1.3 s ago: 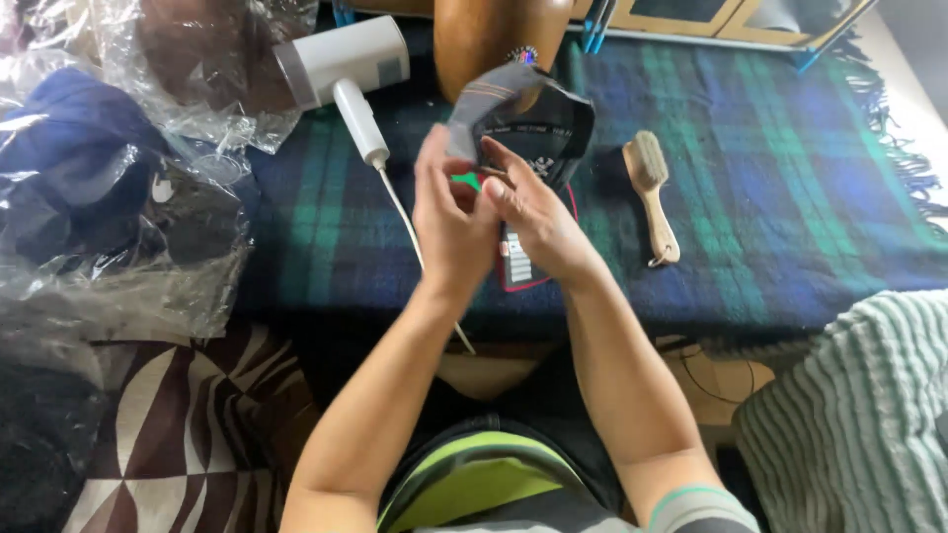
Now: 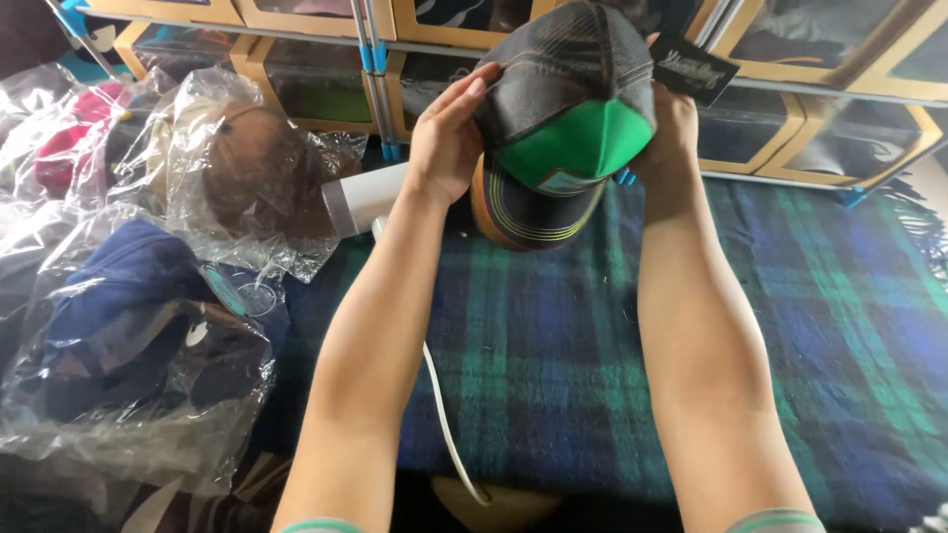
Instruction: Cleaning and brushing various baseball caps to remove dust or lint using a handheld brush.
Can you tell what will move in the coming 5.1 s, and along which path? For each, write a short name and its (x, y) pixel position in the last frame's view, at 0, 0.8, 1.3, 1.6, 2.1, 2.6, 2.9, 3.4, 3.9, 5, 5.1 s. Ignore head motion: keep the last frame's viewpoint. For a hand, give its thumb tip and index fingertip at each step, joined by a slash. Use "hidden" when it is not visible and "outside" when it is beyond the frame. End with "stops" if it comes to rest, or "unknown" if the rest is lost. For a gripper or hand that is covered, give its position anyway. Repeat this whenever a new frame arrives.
green and black trucker cap: (566, 126) (550, 163) (559, 286) (548, 305) (544, 317) (533, 317) (536, 317) (539, 316) (543, 315) (538, 321) (532, 321)
left hand: (481, 89)/(494, 68) (468, 116)/(480, 117) (449, 227)/(473, 217) (449, 242)/(466, 225) (462, 216)/(460, 174) (452, 339)/(436, 300) (440, 323)/(426, 290) (527, 205)/(544, 190) (475, 197)/(485, 192) (466, 392)/(467, 372) (466, 393)/(467, 370)
right hand: (632, 75)/(659, 58) (612, 130)/(594, 132) (647, 247)/(630, 243) (644, 256)/(625, 248) (689, 242)/(669, 237) (588, 369)/(617, 329) (628, 346)/(644, 315) (604, 216)/(566, 196) (592, 216)/(554, 192) (521, 194)/(489, 207) (520, 192)/(489, 206)

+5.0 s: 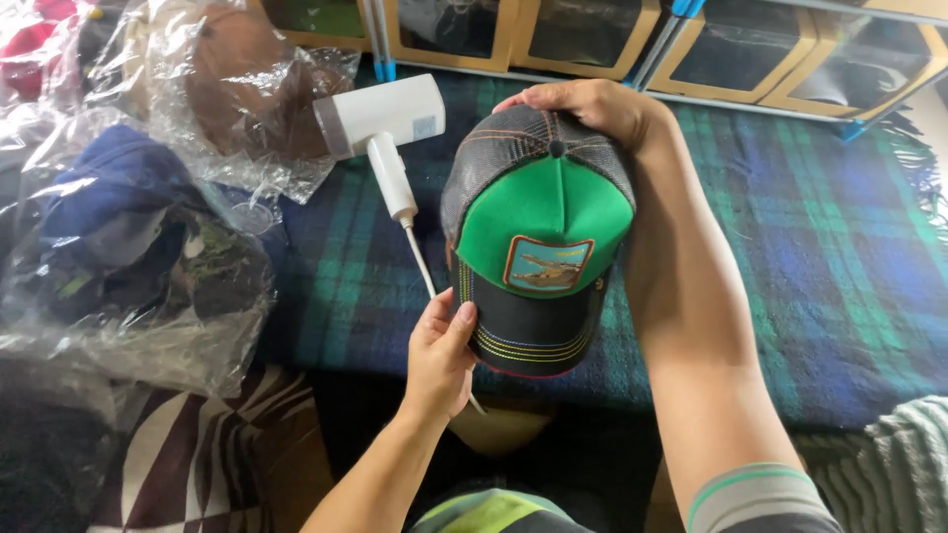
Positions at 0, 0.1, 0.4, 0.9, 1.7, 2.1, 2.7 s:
wooden handheld brush: hidden hidden hidden (681, 264) (644, 141) (638, 258) (631, 249)
left hand: (468, 306)/(468, 289) (467, 306)/(468, 287) (468, 303)/(463, 281) (531, 133)/(544, 103) (498, 98)/(526, 94) (467, 113)/(491, 123) (447, 166)/(454, 133)
right hand: (527, 99)/(493, 118) (526, 98)/(492, 117) (562, 75)/(534, 83) (668, 285)/(687, 292) (665, 179)/(643, 181) (653, 279)/(648, 255) (640, 301)/(650, 275)

